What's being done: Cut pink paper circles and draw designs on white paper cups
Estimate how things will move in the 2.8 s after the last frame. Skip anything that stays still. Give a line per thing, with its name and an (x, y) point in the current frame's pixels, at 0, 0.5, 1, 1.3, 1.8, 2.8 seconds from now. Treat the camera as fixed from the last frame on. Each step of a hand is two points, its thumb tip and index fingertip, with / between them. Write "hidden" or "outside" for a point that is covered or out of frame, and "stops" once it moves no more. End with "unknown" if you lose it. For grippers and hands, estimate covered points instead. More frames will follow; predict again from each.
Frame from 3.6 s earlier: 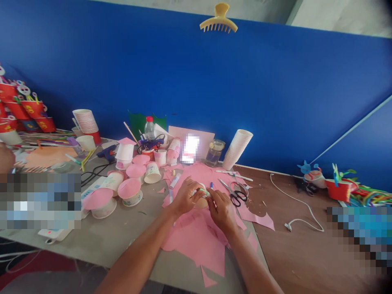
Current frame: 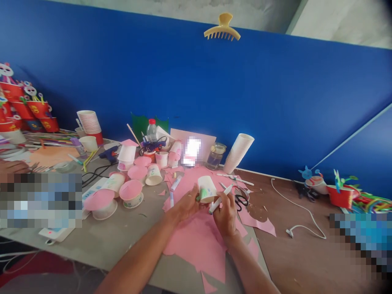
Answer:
white marker with green end: (220, 198) (216, 201) (227, 204) (227, 207) stops
white paper cup: (207, 189) (198, 185) (200, 187) stops
left hand: (197, 181)/(210, 192) (194, 180)/(201, 183) (197, 181)/(200, 185) stops

